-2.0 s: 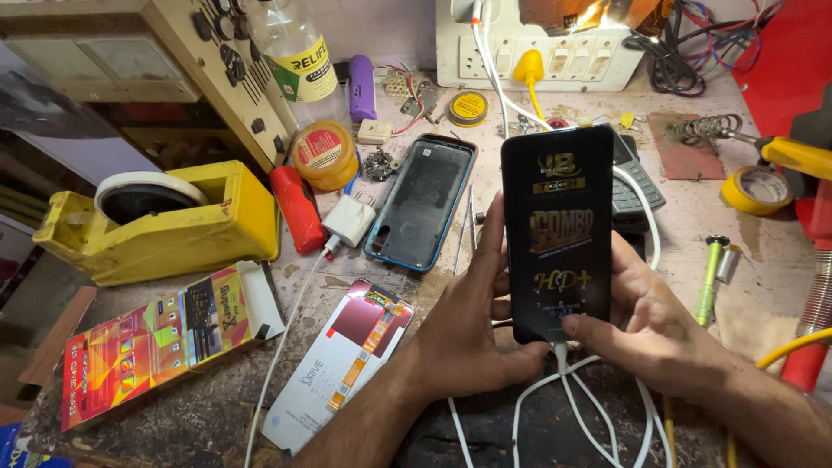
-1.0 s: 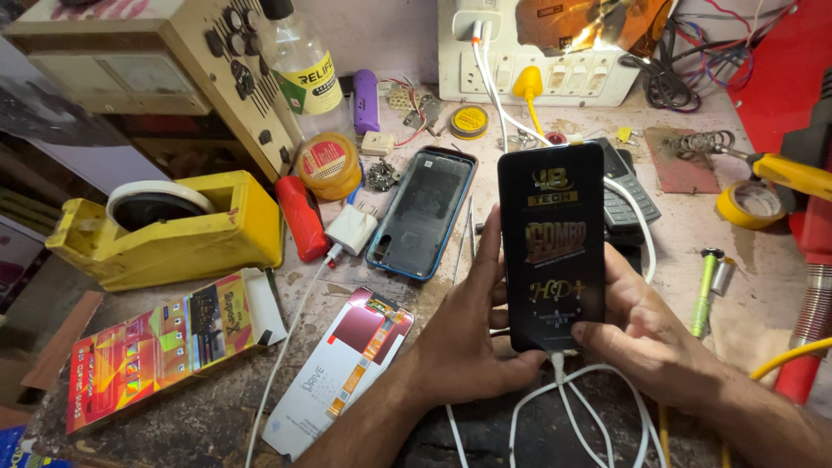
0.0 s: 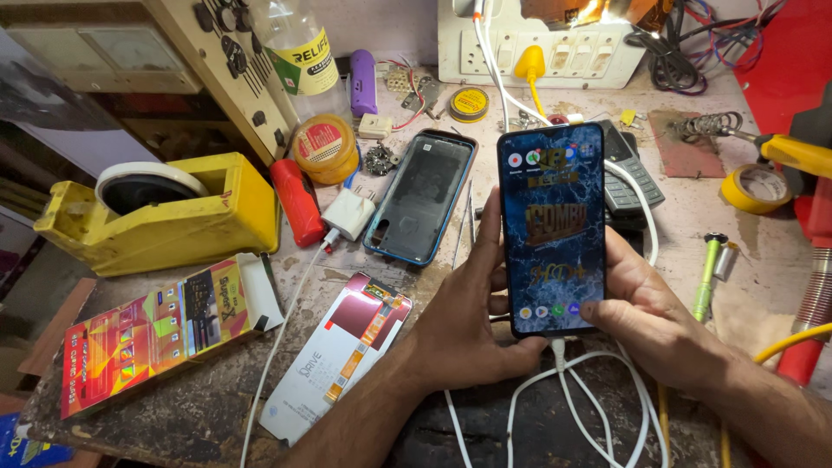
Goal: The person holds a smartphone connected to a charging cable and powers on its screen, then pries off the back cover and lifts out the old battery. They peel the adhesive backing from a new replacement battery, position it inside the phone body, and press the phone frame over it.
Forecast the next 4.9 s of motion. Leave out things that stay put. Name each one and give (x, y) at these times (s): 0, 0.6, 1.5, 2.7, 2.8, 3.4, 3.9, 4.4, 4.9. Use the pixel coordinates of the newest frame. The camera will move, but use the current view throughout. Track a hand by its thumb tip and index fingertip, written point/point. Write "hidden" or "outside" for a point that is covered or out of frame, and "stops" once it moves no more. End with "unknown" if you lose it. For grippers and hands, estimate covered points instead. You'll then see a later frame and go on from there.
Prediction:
right hand: (588, 309)/(556, 230) (575, 305)/(551, 234) (577, 317)/(548, 237) (598, 308)/(547, 223) (595, 307)/(545, 225) (591, 304)/(561, 221) (588, 290)/(555, 231) stops

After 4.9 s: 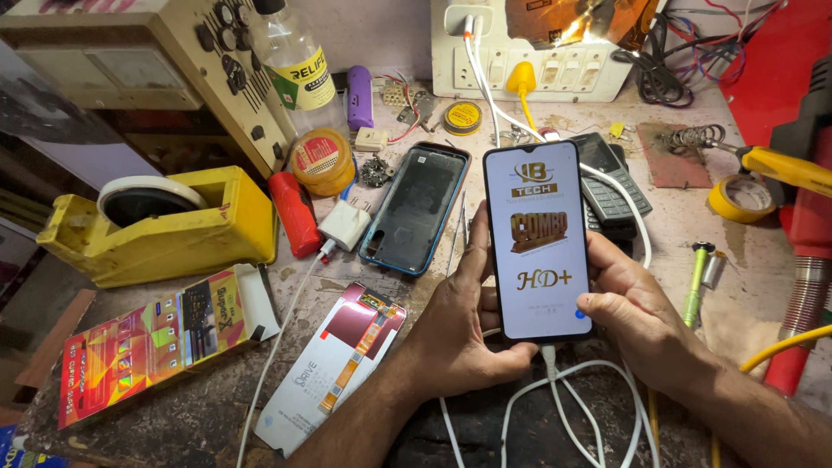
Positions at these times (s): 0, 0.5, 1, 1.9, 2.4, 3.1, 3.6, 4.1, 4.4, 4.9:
black smartphone: (537, 241) (537, 241) (538, 241) (539, 241) (540, 240) (535, 238) (537, 238) (565, 245) (562, 246) (558, 247)
white charging cable: (562, 387) (562, 389) (562, 388) (563, 389) (563, 388) (563, 387) (563, 387) (591, 399) (586, 397) (582, 399)
left hand: (529, 350)/(476, 202) (530, 350)/(478, 201) (529, 348)/(478, 201) (529, 348)/(480, 201) (530, 349)/(479, 200) (528, 347)/(474, 200) (529, 346)/(475, 200) (563, 358)/(499, 210) (555, 357)/(491, 209) (554, 357)/(490, 207)
right hand: (581, 300)/(544, 241) (583, 303)/(545, 242) (581, 302)/(545, 243) (582, 300)/(545, 242) (582, 300)/(547, 240) (596, 316)/(541, 240) (595, 299)/(542, 243) (561, 271)/(556, 247) (590, 257)/(559, 238) (574, 274)/(552, 242)

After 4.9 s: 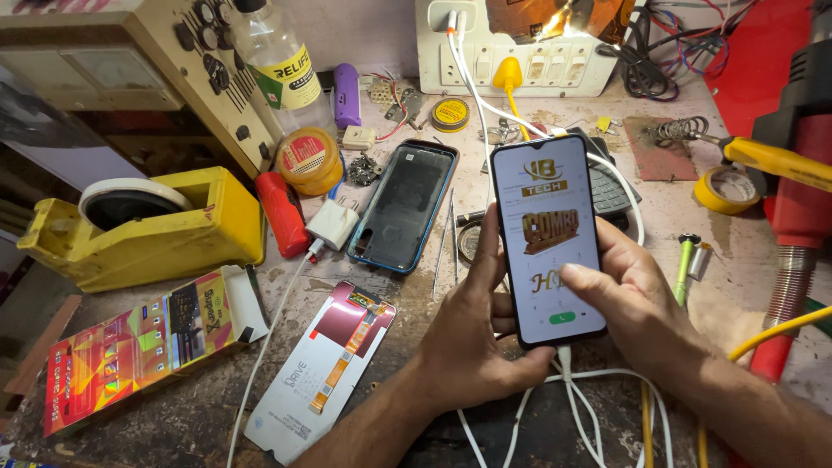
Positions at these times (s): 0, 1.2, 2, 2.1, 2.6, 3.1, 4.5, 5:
black smartphone: (549, 242) (540, 239) (530, 236) (530, 236) (533, 240) (538, 240) (569, 275) (560, 267)
white charging cable: (575, 393) (565, 390) (562, 386) (561, 386) (562, 391) (562, 390) (569, 414) (567, 408)
left hand: (546, 352)/(480, 204) (536, 351)/(473, 202) (529, 346)/(466, 200) (528, 347)/(465, 201) (529, 348)/(469, 208) (530, 350)/(477, 202) (532, 385)/(513, 223) (532, 374)/(499, 216)
right hand: (565, 269)/(542, 237) (532, 300)/(536, 231) (564, 333)/(533, 228) (564, 334)/(536, 226) (528, 330)/(528, 225) (568, 280)/(551, 213) (611, 223)/(596, 234) (596, 219)/(572, 226)

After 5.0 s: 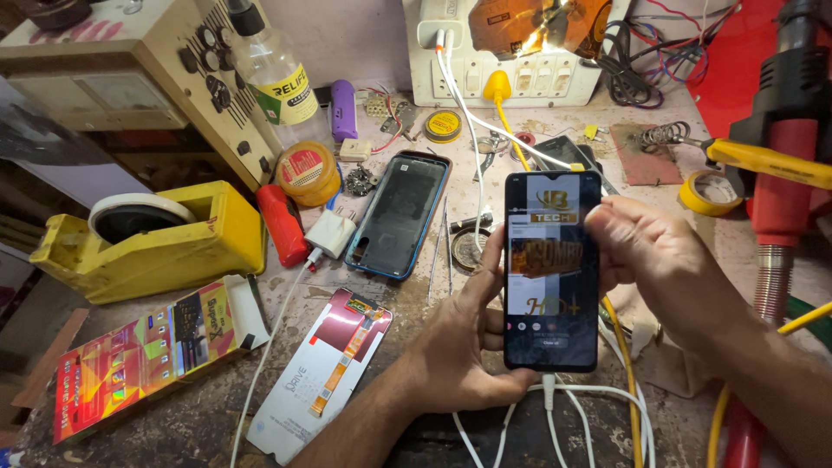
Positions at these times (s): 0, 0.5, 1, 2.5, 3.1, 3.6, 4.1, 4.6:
black smartphone: (553, 270) (537, 267) (527, 254) (521, 297) (522, 297) (516, 296) (404, 270) (404, 271)
black HULK phone battery: hidden hidden hidden (524, 317) (524, 318) (516, 314) (422, 279) (424, 277)
white charging cable: (563, 409) (555, 405) (553, 409) (517, 440) (516, 439) (513, 431) (496, 387) (526, 381)
left hand: (527, 375)/(492, 222) (518, 371)/(484, 222) (546, 332)/(472, 232) (516, 305)/(541, 271) (517, 304)/(541, 276) (501, 289)/(538, 268) (414, 278)/(395, 215) (408, 281)/(408, 221)
right hand: (587, 223)/(564, 230) (561, 272)/(550, 221) (550, 258)/(579, 194) (549, 272)/(570, 223) (558, 273)/(586, 221) (546, 270)/(575, 223) (496, 340)/(500, 323) (517, 325)/(513, 309)

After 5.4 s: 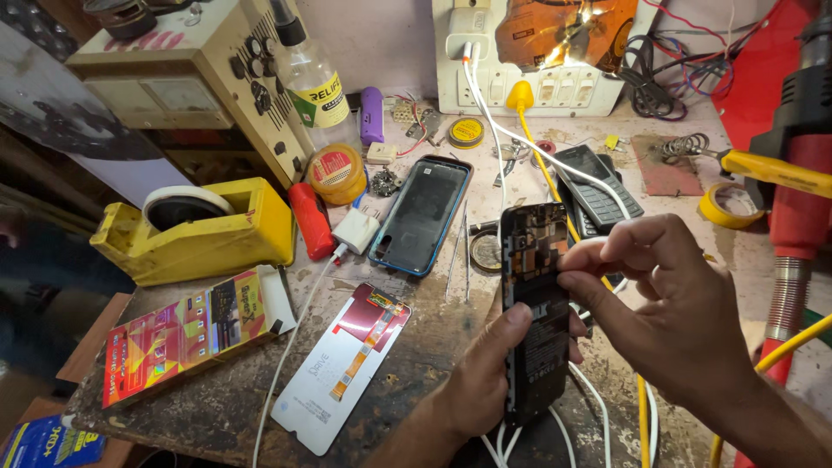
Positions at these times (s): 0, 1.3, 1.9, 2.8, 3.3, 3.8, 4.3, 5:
black smartphone: (536, 309) (509, 305) (496, 295) (479, 286) (481, 287) (450, 294) (393, 324) (365, 313)
black HULK phone battery: (541, 330) (518, 318) (514, 301) (615, 236) (659, 232) (596, 238) (579, 262) (497, 391)
left hand: (513, 307)/(566, 306) (495, 297)/(547, 303) (505, 301)/(513, 258) (470, 296)/(491, 228) (466, 291)/(485, 231) (455, 284)/(430, 247) (431, 322)/(352, 262) (395, 331)/(334, 237)
right hand: (575, 284)/(610, 256) (556, 360)/(521, 283) (540, 348)/(523, 243) (624, 230)/(606, 214) (705, 175)/(627, 244) (601, 229)/(572, 223) (590, 212)/(559, 259) (491, 403)/(458, 329)

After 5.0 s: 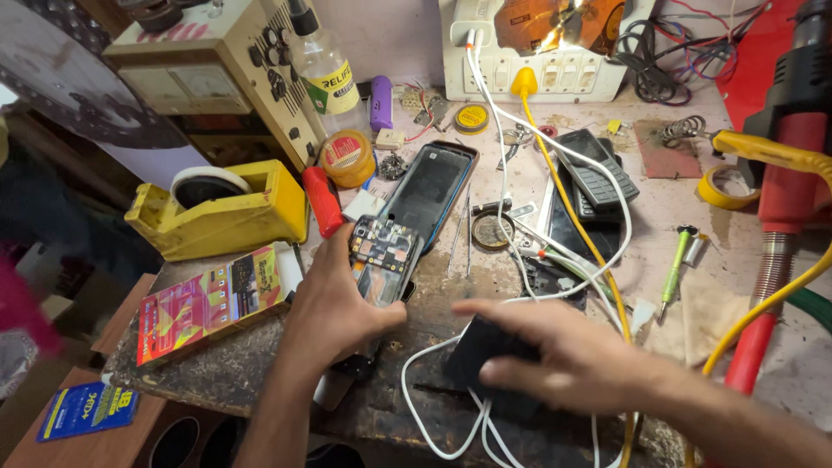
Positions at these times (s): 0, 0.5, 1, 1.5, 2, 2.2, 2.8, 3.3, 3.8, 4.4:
black smartphone: (372, 289) (374, 304) (365, 301) (348, 313) stops
black HULK phone battery: (497, 364) (522, 373) (675, 270) (654, 246) (461, 310) (422, 350) (551, 463) (517, 429) (614, 434) (602, 447)
white charging cable: (455, 403) (481, 420) (622, 368) (607, 362) (555, 358) (555, 358) (555, 358) (555, 358) (575, 339) (573, 350)
white cable with orange-tipped plug: (575, 265) (575, 265) (609, 227) (594, 211) (565, 238) (552, 242) (544, 237) (565, 227) (591, 223) (596, 238)
left hand: (401, 309)/(345, 220) (390, 329)/(347, 234) (384, 324)/(353, 242) (417, 322)/(386, 248) (473, 313)/(465, 290) (425, 358)/(420, 314) (499, 444)/(485, 398) (545, 459)/(492, 397) (573, 399)/(575, 387) (609, 429)/(611, 422)
right hand: (490, 374)/(460, 307) (516, 389)/(496, 324) (649, 280)/(640, 241) (633, 247)/(635, 211) (575, 243)/(569, 228) (568, 251)/(567, 238) (551, 236)/(546, 221) (567, 230)/(577, 221) (595, 260)/(597, 248) (616, 365)/(617, 352)

